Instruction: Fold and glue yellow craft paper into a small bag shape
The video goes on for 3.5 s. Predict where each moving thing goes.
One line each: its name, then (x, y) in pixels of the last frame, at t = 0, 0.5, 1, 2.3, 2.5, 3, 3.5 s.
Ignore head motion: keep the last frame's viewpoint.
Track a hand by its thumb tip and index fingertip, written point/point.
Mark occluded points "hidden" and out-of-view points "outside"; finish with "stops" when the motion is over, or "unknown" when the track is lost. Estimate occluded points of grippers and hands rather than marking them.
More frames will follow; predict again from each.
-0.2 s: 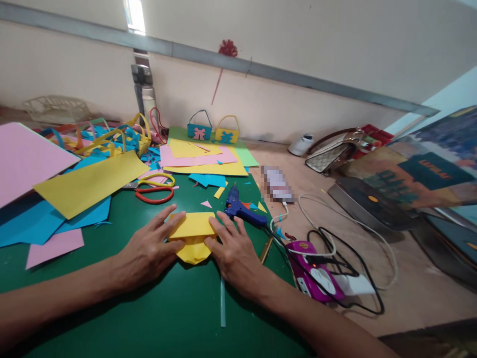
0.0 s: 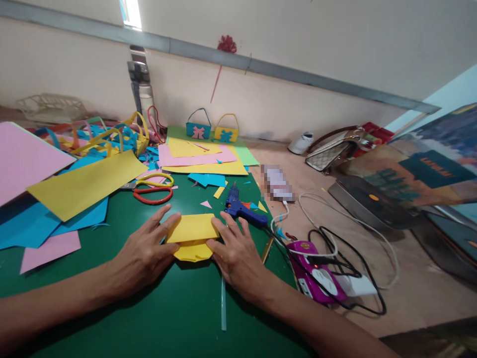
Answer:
left hand: (173, 249)/(177, 249) (170, 252)/(177, 249) (176, 257)/(176, 256) (180, 273)/(181, 271) (182, 273)/(180, 274) (184, 275)/(179, 281) (183, 275)/(181, 276)
right hand: (213, 248)/(210, 246) (212, 247)/(210, 246) (207, 255)/(201, 255) (203, 270)/(196, 259) (197, 272)/(191, 262) (193, 274)/(187, 265) (194, 277)/(202, 280)

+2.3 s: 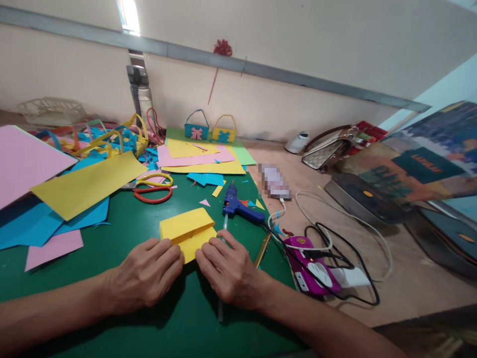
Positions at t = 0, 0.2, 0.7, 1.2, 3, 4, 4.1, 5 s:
blue hot glue gun: (235, 204) (235, 204) (235, 204) (235, 204) (235, 204) (267, 219) (258, 241) (241, 300)
left hand: (180, 267)/(181, 265) (182, 267)/(180, 269) (183, 269)/(179, 276) (183, 269)/(182, 272) (192, 274)/(203, 266) (186, 265)/(188, 264) (187, 267)/(189, 263) (186, 257)/(198, 254)
right hand: (202, 263)/(195, 254) (197, 266)/(191, 257) (193, 268)/(187, 260) (193, 271)/(201, 274) (207, 278)/(213, 279) (257, 234)/(259, 231) (253, 255)/(255, 253) (259, 311)/(234, 281)

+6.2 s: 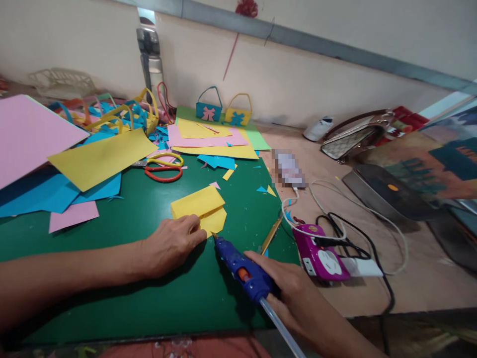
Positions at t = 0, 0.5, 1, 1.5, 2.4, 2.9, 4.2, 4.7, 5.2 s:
blue hot glue gun: (244, 271) (246, 263) (244, 258) (241, 254) (257, 204) (253, 198) stops
left hand: (196, 234)/(201, 237) (196, 234)/(201, 237) (196, 234)/(200, 238) (195, 234)/(200, 237) (197, 233)/(198, 236) (196, 237)/(201, 238) (199, 244)/(209, 238) stops
right hand: (264, 282)/(241, 253) (249, 278)/(253, 282) (245, 281)/(252, 280) (242, 273)/(252, 276) (270, 221)/(263, 193) (267, 215)/(253, 204) unknown

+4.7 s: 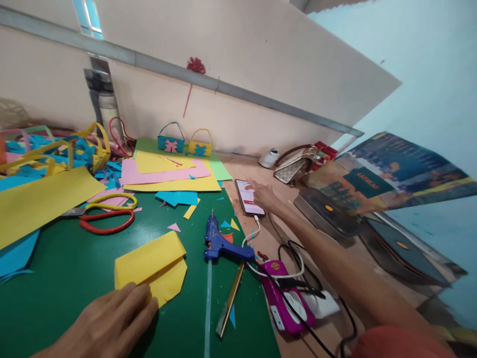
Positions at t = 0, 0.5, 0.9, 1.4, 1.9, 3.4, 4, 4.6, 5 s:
left hand: (142, 322)/(159, 303) (140, 322)/(160, 304) (141, 315)/(153, 305) (141, 310)/(148, 306) (141, 310)/(154, 296) (140, 312)/(164, 289) (133, 319)/(151, 308) (152, 319)/(152, 306) (139, 331)/(140, 311)

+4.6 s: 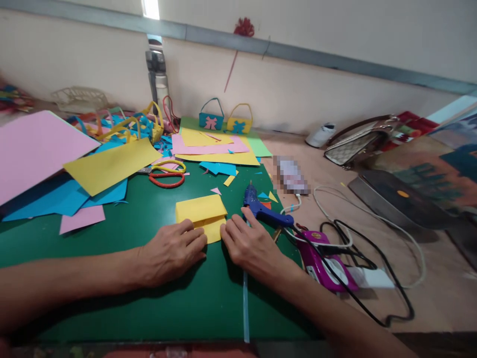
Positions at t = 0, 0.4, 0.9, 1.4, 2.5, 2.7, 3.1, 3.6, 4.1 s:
folded yellow paper pouch: (201, 219) (200, 219) (201, 224) (202, 226) (200, 228) (201, 228) (200, 229) (201, 221) (201, 220)
left hand: (205, 251)/(205, 244) (197, 256)/(196, 244) (182, 233)/(184, 234) (180, 235)/(183, 237) (177, 244)/(180, 230) (177, 243)/(179, 230) (178, 240)/(180, 235) (181, 230)/(179, 234) (183, 223)/(177, 232)
right hand: (227, 232)/(225, 230) (223, 231)/(225, 234) (217, 242)/(218, 233) (221, 234)/(215, 233) (222, 231)/(215, 236) (222, 232)/(215, 237) (222, 231)/(217, 236) (220, 227)/(219, 235) (217, 224)/(221, 233)

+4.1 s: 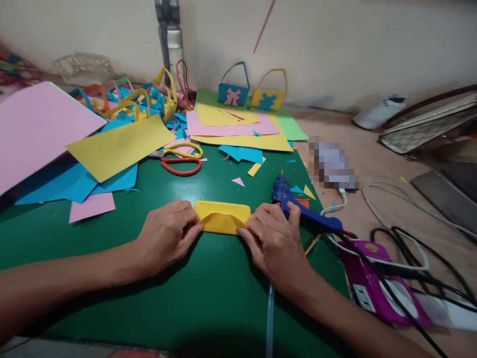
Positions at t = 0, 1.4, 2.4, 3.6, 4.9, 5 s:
left hand: (200, 221)/(193, 229) (220, 312)/(216, 246) (242, 310)/(231, 235) (244, 326)/(234, 244) (216, 315)/(202, 253) (214, 307)/(200, 253)
right hand: (241, 224)/(245, 235) (249, 217)/(250, 229) (259, 215)/(258, 225) (253, 244)/(235, 231) (257, 242)/(242, 236) (259, 243)/(244, 237)

